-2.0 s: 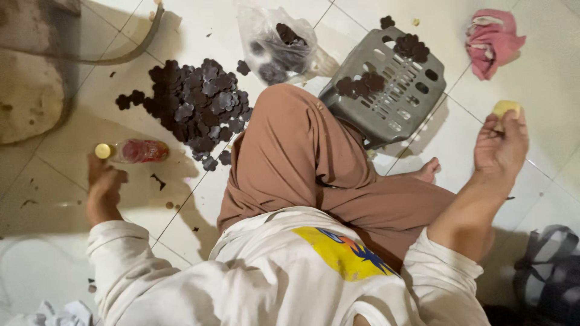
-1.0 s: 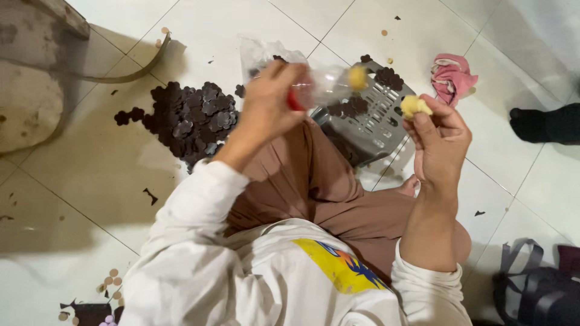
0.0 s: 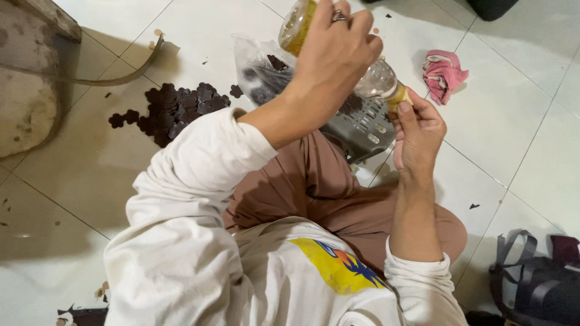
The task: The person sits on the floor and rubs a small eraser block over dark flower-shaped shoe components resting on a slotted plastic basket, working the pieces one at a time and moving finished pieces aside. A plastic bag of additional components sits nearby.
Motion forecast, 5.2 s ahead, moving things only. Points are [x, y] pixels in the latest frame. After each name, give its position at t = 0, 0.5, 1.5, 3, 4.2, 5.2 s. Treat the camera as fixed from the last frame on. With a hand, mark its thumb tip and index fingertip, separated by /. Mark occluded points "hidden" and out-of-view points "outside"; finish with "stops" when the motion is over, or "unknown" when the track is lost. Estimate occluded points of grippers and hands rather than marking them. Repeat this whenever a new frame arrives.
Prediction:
clear oil bottle with red label and yellow cap: [349, 62] [356, 56] [362, 75] [207, 49] [211, 54] [211, 54]
small yellow eraser block: [401, 103] [392, 104] [404, 119] [414, 120] [412, 110] [412, 75]
left hand: [360, 50]/[361, 44] [363, 68]/[365, 46] [368, 82]/[371, 73] [229, 42]/[179, 19] [224, 86]/[229, 71] [281, 80]/[277, 71]
right hand: [405, 104]/[406, 92] [399, 102]/[395, 90] [407, 112]/[406, 100] [418, 110]/[417, 100] [418, 98]/[420, 86] [416, 72]/[417, 65]

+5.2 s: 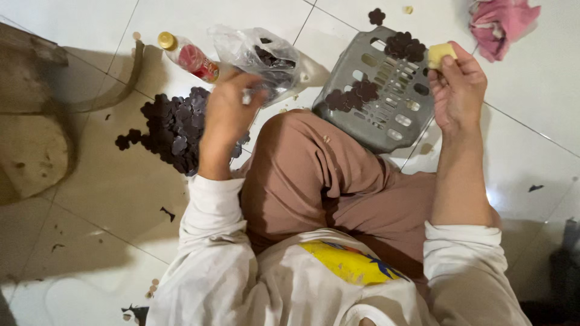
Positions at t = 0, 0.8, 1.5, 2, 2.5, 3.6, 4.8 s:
small yellow eraser block: [441, 55] [461, 55] [462, 61] [459, 58] [446, 60] [412, 94] [418, 82]
dark flower-shaped piece: hidden hidden hidden hidden [425, 68] [399, 84] [402, 82]
left hand: [263, 96]/[258, 85] [500, 200]/[547, 193] unknown
right hand: [447, 52]/[450, 39] [467, 59]/[472, 45] [474, 56]/[476, 40] [467, 55]/[470, 42] [452, 60]/[456, 48] [409, 91]/[408, 85] [419, 84]/[421, 73]

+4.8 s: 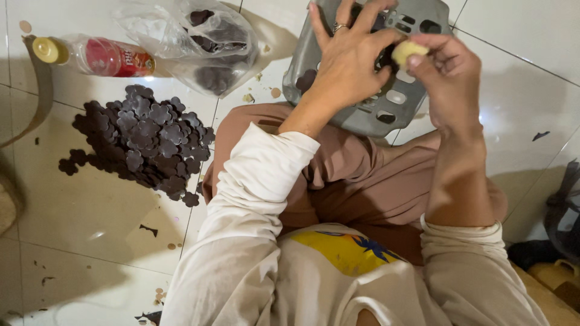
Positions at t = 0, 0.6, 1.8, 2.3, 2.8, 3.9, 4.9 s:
small yellow eraser block: [410, 54] [430, 63] [420, 76] [426, 59] [399, 51] [475, 57] [431, 71]
dark flower-shaped piece: [388, 58] [393, 57] [393, 55] [392, 58] [382, 44] hidden hidden
left hand: [387, 70]/[399, 45] [380, 64]/[387, 52] [377, 54]/[389, 49] [381, 54]/[389, 50] [377, 47]/[387, 27] [395, 68]/[390, 50] [388, 58]/[386, 56]
right hand: [411, 57]/[413, 42] [416, 65]/[412, 54] [408, 73]/[408, 63] [408, 61]/[411, 49] [404, 61]/[400, 50] [462, 55]/[464, 44] [420, 67]/[420, 59]

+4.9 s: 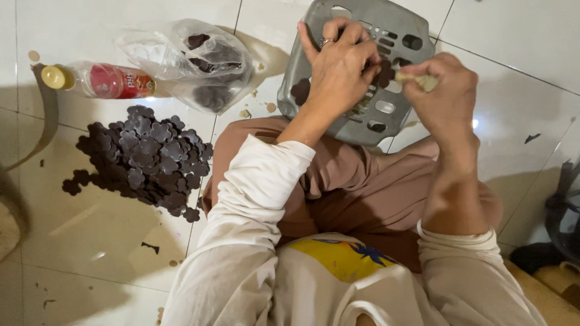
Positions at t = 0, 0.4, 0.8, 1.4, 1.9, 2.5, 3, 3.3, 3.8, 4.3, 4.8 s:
small yellow eraser block: [416, 80] [410, 81] [424, 67] [413, 81] [424, 70] [408, 69] [435, 68] [406, 63] [421, 60] [402, 87] [400, 91]
dark flower-shaped piece: [382, 73] [382, 74] [382, 69] [384, 68] [382, 64] [379, 61] [384, 62] hidden hidden hidden hidden
dark flower-shaped piece: hidden hidden hidden hidden hidden hidden hidden [380, 66] [389, 58] [391, 61] [391, 62]
left hand: [374, 70]/[371, 67] [373, 69]/[371, 68] [374, 67]/[365, 67] [375, 65]/[365, 63] [375, 65]/[363, 65] [376, 62]/[365, 63] [376, 49]/[365, 52] [373, 69]/[382, 58] [380, 74]/[377, 59] [375, 69]/[389, 53] [371, 65]/[388, 53]
right hand: [406, 76]/[404, 69] [406, 79]/[403, 69] [414, 67]/[414, 57] [402, 78]/[403, 71] [414, 68]/[415, 63] [396, 70]/[398, 61] [427, 69]/[428, 60] [397, 66]/[400, 55] [415, 61]/[416, 50] [397, 85]/[398, 80] [396, 89]/[395, 82]

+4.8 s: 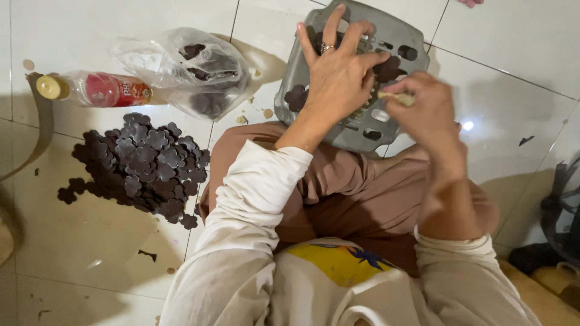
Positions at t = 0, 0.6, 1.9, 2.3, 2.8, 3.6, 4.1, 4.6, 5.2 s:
small yellow eraser block: [397, 97] [409, 84] [404, 88] [386, 144] [349, 262] [401, 159] [425, 113] [414, 83] [397, 81]
dark flower-shaped piece: [387, 70] [386, 68] [392, 67] [391, 69] [399, 83] [344, 115] [143, 175] hidden hidden
dark flower-shaped piece: hidden hidden hidden hidden hidden hidden hidden [346, 91] [373, 90]
left hand: [368, 72]/[384, 60] [363, 64]/[386, 58] [376, 72]/[387, 63] [396, 72]/[393, 49] [398, 78]/[409, 61] [347, 100]/[349, 92] [157, 176]/[148, 170] [340, 102]/[339, 75] [367, 80]/[369, 79]
right hand: [393, 95]/[392, 88] [395, 83]/[397, 77] [396, 86]/[395, 77] [370, 275]/[393, 267] [368, 279]/[381, 270] [490, 234]/[495, 219] [417, 119]/[423, 102] [413, 86]/[418, 69] [391, 86]/[397, 69]

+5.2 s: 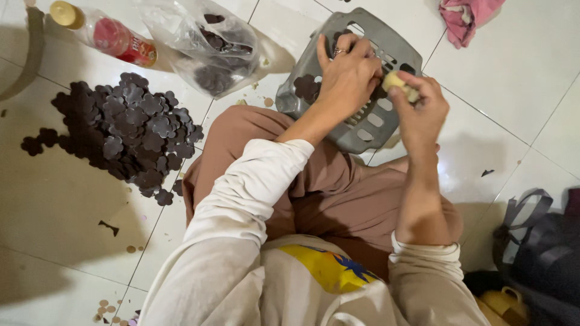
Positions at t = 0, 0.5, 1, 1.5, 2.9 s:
small yellow eraser block: [399, 85] [403, 96] [393, 105] [394, 103] [390, 74]
left hand: [373, 79]/[375, 78] [369, 76]/[369, 77] [372, 75]/[370, 74] [378, 72]/[378, 72] [365, 89]/[364, 67]
right hand: [393, 88]/[401, 74] [397, 96]/[400, 88] [385, 104]/[389, 99] [390, 101]/[389, 98] [386, 73]/[388, 64]

